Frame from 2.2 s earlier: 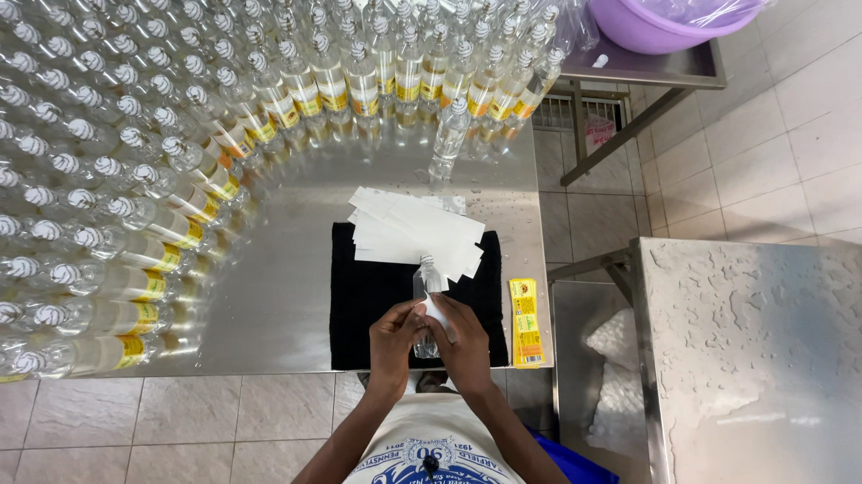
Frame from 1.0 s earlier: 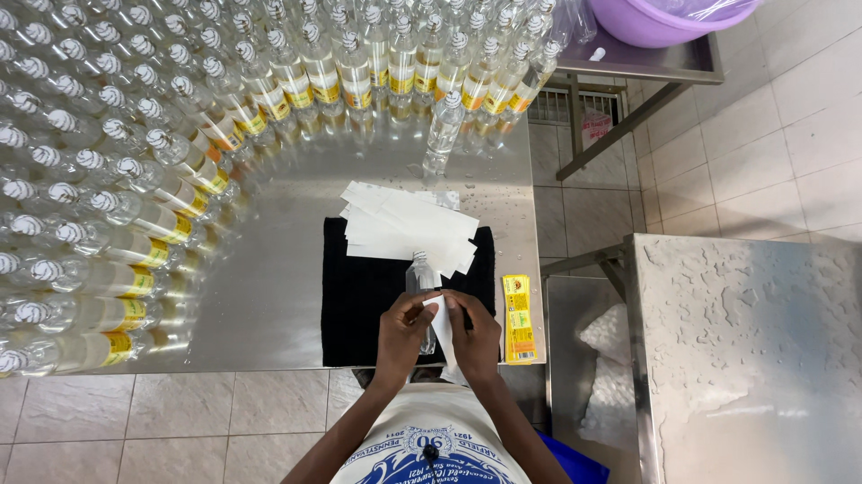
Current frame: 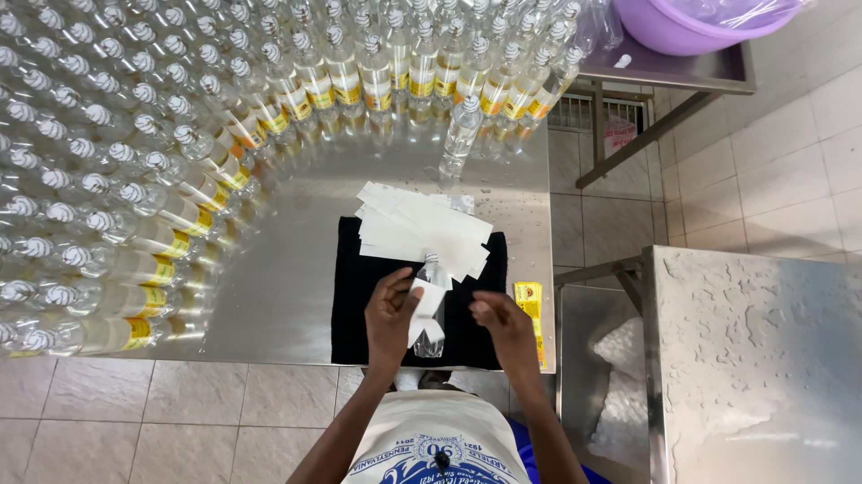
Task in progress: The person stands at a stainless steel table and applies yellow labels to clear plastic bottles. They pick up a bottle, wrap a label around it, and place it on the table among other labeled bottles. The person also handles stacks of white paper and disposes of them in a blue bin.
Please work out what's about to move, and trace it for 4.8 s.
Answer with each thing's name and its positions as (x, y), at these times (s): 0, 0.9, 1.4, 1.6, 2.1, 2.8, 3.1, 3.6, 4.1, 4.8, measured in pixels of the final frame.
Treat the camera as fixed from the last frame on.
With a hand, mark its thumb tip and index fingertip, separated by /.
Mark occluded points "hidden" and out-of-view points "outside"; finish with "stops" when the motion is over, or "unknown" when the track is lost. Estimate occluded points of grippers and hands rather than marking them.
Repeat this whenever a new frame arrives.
clear plastic bottle: (430, 309) (430, 309) (430, 309) (430, 309) (430, 309) (430, 309) (430, 309) (430, 309) (430, 309) (388, 283)
yellow bottle label: (426, 309) (477, 297) (564, 274) (580, 272) (437, 288) (425, 323) (427, 327) (429, 329) (428, 326) (420, 304)
white label backing strip: hidden (460, 292) (423, 231) hidden hidden hidden hidden hidden hidden hidden
left hand: (419, 298)/(411, 278) (452, 292)/(463, 284) (383, 212)/(383, 213) (402, 224)/(364, 217) (433, 296)/(436, 287) (411, 329)/(404, 330) (416, 330)/(408, 334) (419, 330)/(411, 338) (421, 331)/(406, 329) (420, 317)/(409, 289)
right hand: (480, 314)/(476, 302) (470, 303)/(466, 293) (603, 295)/(601, 295) (592, 292)/(590, 290) (437, 310)/(444, 283) (461, 335)/(461, 344) (461, 338)/(461, 349) (463, 339)/(464, 349) (422, 344)/(465, 339) (414, 343)/(464, 295)

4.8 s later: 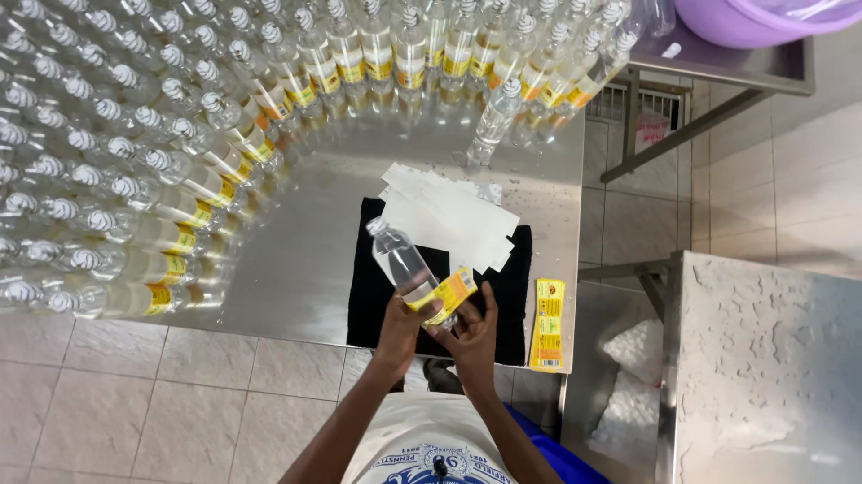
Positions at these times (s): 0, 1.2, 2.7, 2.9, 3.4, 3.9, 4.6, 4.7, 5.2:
clear plastic bottle: (411, 273) (290, 138) hidden hidden hidden hidden hidden hidden hidden
clear plastic bottle: (497, 116) (497, 116) (449, 290) stops
yellow bottle label: (442, 296) (286, 150) hidden hidden hidden hidden hidden hidden hidden
yellow bottle label: hidden hidden (554, 318) (554, 318) (565, 319) (541, 320) (468, 330) (463, 357) (440, 368)
left hand: (442, 311)/(431, 280) (275, 314)/(256, 294) (447, 323)/(455, 305) (483, 328)/(488, 316) (499, 334)/(502, 322) (503, 309)/(503, 308) (461, 332)/(464, 321) (453, 332)/(460, 322) (439, 340)/(447, 324)
right hand: (433, 336)/(487, 290) (262, 156)/(293, 130) (494, 301)/(505, 294) (546, 319)/(563, 321) (561, 321)/(568, 329) (509, 342)/(528, 329) (459, 339)/(469, 324) (462, 340)/(463, 325) (449, 338)/(451, 329)

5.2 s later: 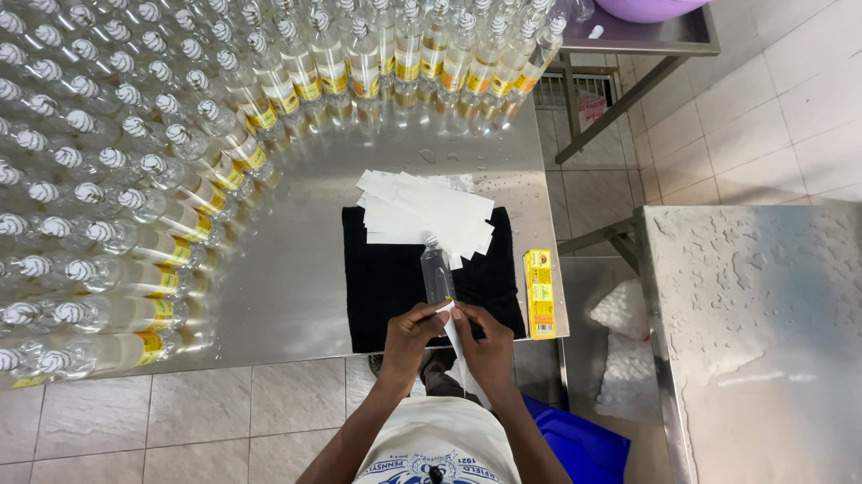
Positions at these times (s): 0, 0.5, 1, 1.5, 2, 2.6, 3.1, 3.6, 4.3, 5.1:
yellow bottle label: (457, 343) (425, 310) (462, 309) (509, 288) (541, 239) (540, 248) (454, 272) (441, 302) (445, 308) (445, 307)
white label backing strip: hidden hidden hidden (491, 289) (445, 229) hidden hidden hidden hidden hidden
left hand: (447, 321)/(451, 306) (402, 303)/(402, 290) (446, 302)/(437, 288) (488, 284)/(495, 280) (412, 214)/(412, 217) (489, 276)/(468, 256) (435, 285)/(434, 283) (430, 316)/(426, 319) (433, 320)/(429, 325) (435, 319)/(430, 325)
right hand: (456, 318)/(456, 310) (462, 344)/(462, 354) (485, 307)/(480, 309) (504, 290)/(499, 303) (580, 274)/(572, 268) (553, 271)/(544, 271) (472, 310)/(460, 308) (464, 306)/(465, 311) stops

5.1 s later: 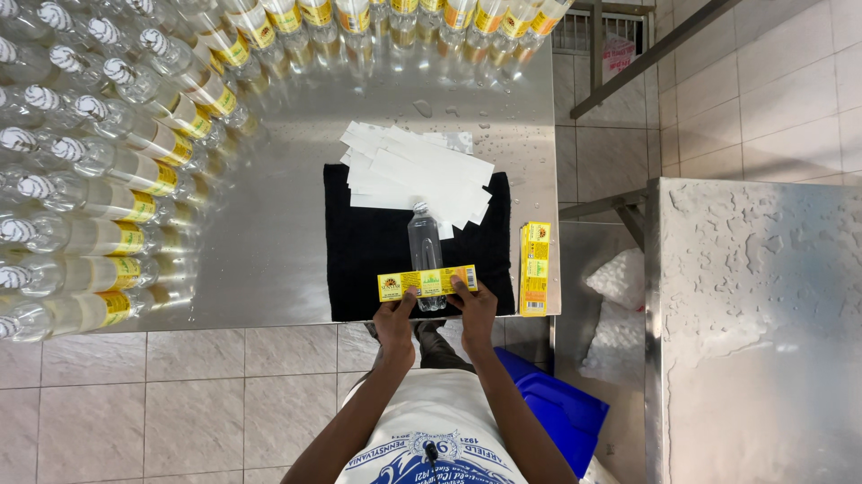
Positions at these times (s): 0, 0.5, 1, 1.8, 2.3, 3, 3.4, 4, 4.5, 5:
clear plastic bottle: (427, 257) (427, 257) (420, 246) (420, 255) (427, 255) (327, 207) (286, 179) (258, 81) (223, 51) (223, 51)
yellow bottle label: (427, 282) (428, 281) (430, 272) (454, 280) (463, 281) (368, 230) (332, 201) (264, 100) (240, 70) (240, 70)
left hand: (417, 292)/(413, 295) (420, 291)/(416, 296) (392, 312)/(361, 291) (452, 282)/(439, 256) (473, 279)/(452, 241) (351, 244)/(354, 200) (322, 214)/(319, 172) (286, 167)/(246, 139) (334, 247)/(336, 229) (392, 206)/(403, 217)
right hand: (452, 284)/(455, 284) (430, 292)/(448, 286) (429, 289)/(445, 276) (482, 266)/(470, 263) (493, 254)/(496, 231) (361, 271)/(391, 220) (322, 243)/(351, 197) (246, 107)/(264, 70) (368, 142)/(377, 110) (408, 174)/(415, 137)

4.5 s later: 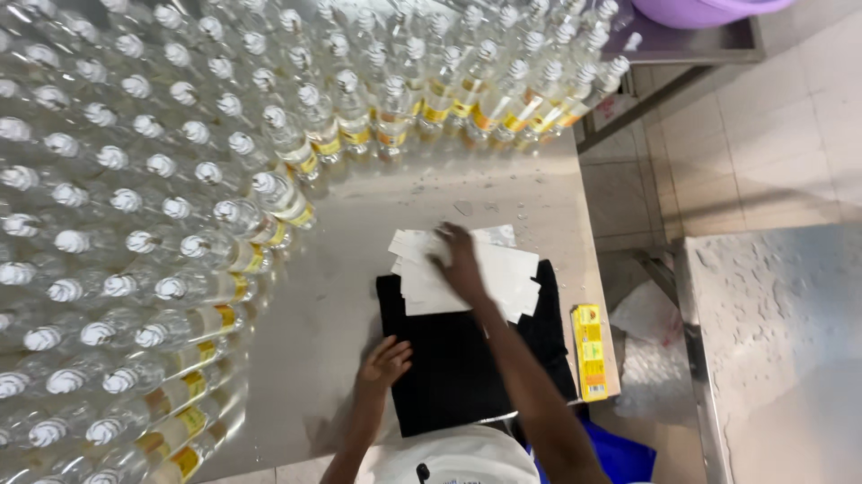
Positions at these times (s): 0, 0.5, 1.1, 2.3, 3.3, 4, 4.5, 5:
stack of white backing papers: (465, 273) (459, 275) (461, 279) (437, 342) (401, 362) (398, 364) (440, 347) (519, 376)
small bunch of white backing strips: hidden hidden hidden (483, 289) (476, 285) (490, 294) (448, 365) hidden
left hand: (402, 367)/(395, 343) (454, 317)/(458, 319) (468, 326)/(464, 323) (435, 360)/(425, 348) (402, 382)/(385, 363) (399, 383)/(383, 364) (442, 371)/(438, 355) (515, 376)/(505, 362)
right hand: (424, 259)/(431, 228) (460, 279)/(462, 241) (466, 269)/(462, 255) (469, 397)/(457, 387) (479, 305)/(483, 274) (500, 306)/(506, 292) (465, 392)/(461, 351) (557, 393)/(572, 331)

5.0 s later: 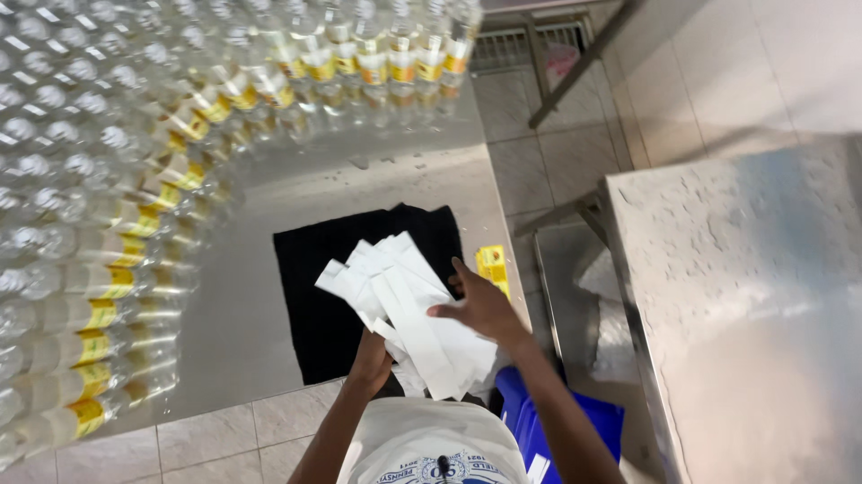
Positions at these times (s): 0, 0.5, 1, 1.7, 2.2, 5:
stack of white backing papers: (408, 316) (490, 397) outside (536, 458) (511, 437) hidden
left hand: (398, 314)/(401, 305) (504, 387)/(490, 378) (555, 466)/(531, 480) (537, 471)/(538, 451) (514, 446)/(510, 429) (573, 421)/(564, 419)
right hand: (428, 322)/(455, 267) (484, 419)/(490, 399) outside outside outside unknown

